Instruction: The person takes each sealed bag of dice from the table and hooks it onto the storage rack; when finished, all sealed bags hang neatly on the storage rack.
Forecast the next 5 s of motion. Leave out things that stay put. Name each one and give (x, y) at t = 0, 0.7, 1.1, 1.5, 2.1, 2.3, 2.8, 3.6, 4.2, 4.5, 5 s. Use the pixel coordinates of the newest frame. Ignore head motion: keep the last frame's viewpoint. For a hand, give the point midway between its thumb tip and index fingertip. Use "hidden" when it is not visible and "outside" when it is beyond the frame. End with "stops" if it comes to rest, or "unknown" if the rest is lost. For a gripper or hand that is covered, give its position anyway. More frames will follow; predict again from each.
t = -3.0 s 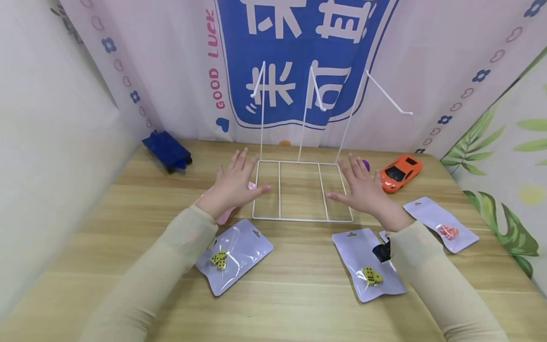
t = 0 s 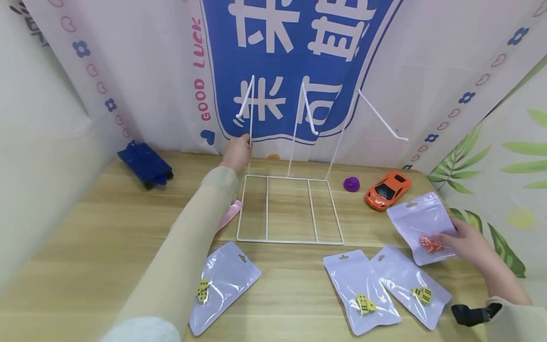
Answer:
purple bag with red dice: (424, 228) (403, 173) (388, 171) (370, 146) (358, 125) (357, 123) (350, 118) stops
purple bag with yellow dice: (412, 285) (412, 285) (412, 285) (412, 285) (412, 285) (412, 285) (412, 285) (403, 285) (399, 233) (414, 185) (402, 173)
right hand: (425, 224) (398, 178) (382, 174) (367, 149) (356, 135) (356, 132) (373, 178) (402, 277) (406, 233) (413, 194) (405, 175)

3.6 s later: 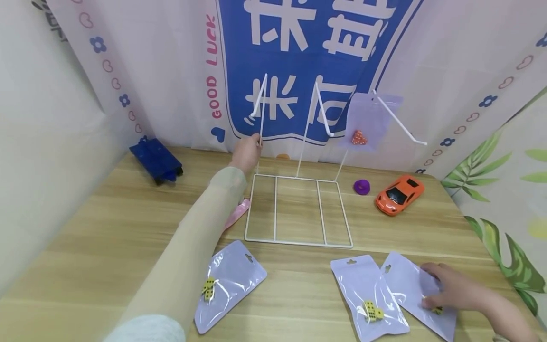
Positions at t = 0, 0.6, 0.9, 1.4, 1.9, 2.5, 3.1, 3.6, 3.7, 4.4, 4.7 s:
purple bag with yellow dice: (418, 294) (417, 242) (452, 195) (442, 186) (419, 174) (397, 141) (388, 130) stops
right hand: (413, 284) (419, 240) (430, 200) (422, 180) (396, 167) (380, 142) (375, 133) (386, 155) (388, 171) (356, 283) (351, 278)

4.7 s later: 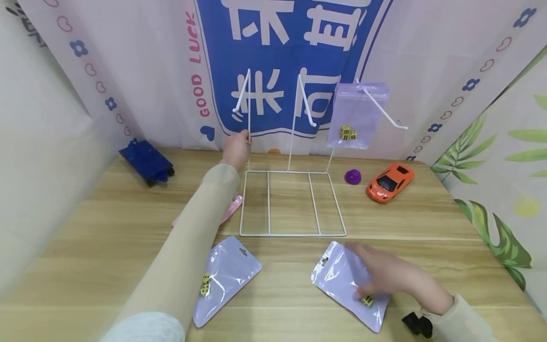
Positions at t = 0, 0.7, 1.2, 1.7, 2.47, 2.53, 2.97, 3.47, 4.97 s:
purple bag with yellow dice: (351, 285) (360, 218) (394, 160) (385, 160) (363, 129) (361, 128) (355, 124) (351, 119) (351, 119)
purple bag with yellow dice: (224, 279) (224, 279) (224, 279) (224, 279) (224, 279) (224, 279) (224, 279) (224, 279) (255, 295)
right hand: (342, 267) (367, 210) (402, 161) (392, 157) (366, 127) (365, 125) (362, 125) unknown

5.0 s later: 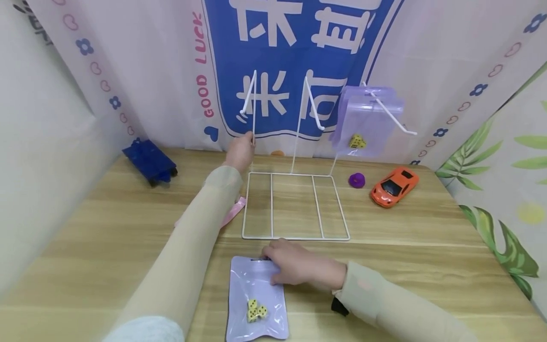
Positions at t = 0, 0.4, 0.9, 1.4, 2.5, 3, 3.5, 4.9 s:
purple bag with yellow dice: (257, 298) (264, 289) (325, 175) (315, 154) (302, 112) stops
pink bag with yellow dice: (233, 210) (233, 210) (233, 210) (233, 210) (233, 210) (233, 210) (233, 210) (212, 214)
left hand: (247, 144) (247, 143) (247, 143) (247, 143) (247, 144) (247, 144) (247, 144) (205, 203)
right hand: (259, 270) (269, 256) (339, 151) (326, 126) (315, 95) (323, 118) (336, 209) (335, 219)

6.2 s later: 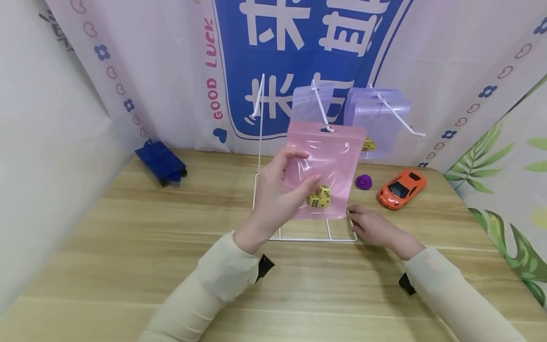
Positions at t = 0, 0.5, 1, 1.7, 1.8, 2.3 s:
pink bag with yellow dice: (322, 171) (319, 164) (314, 140) (313, 128) (313, 127) (310, 121)
left hand: (306, 168) (302, 150) (296, 127) (295, 116) (294, 115) (286, 119)

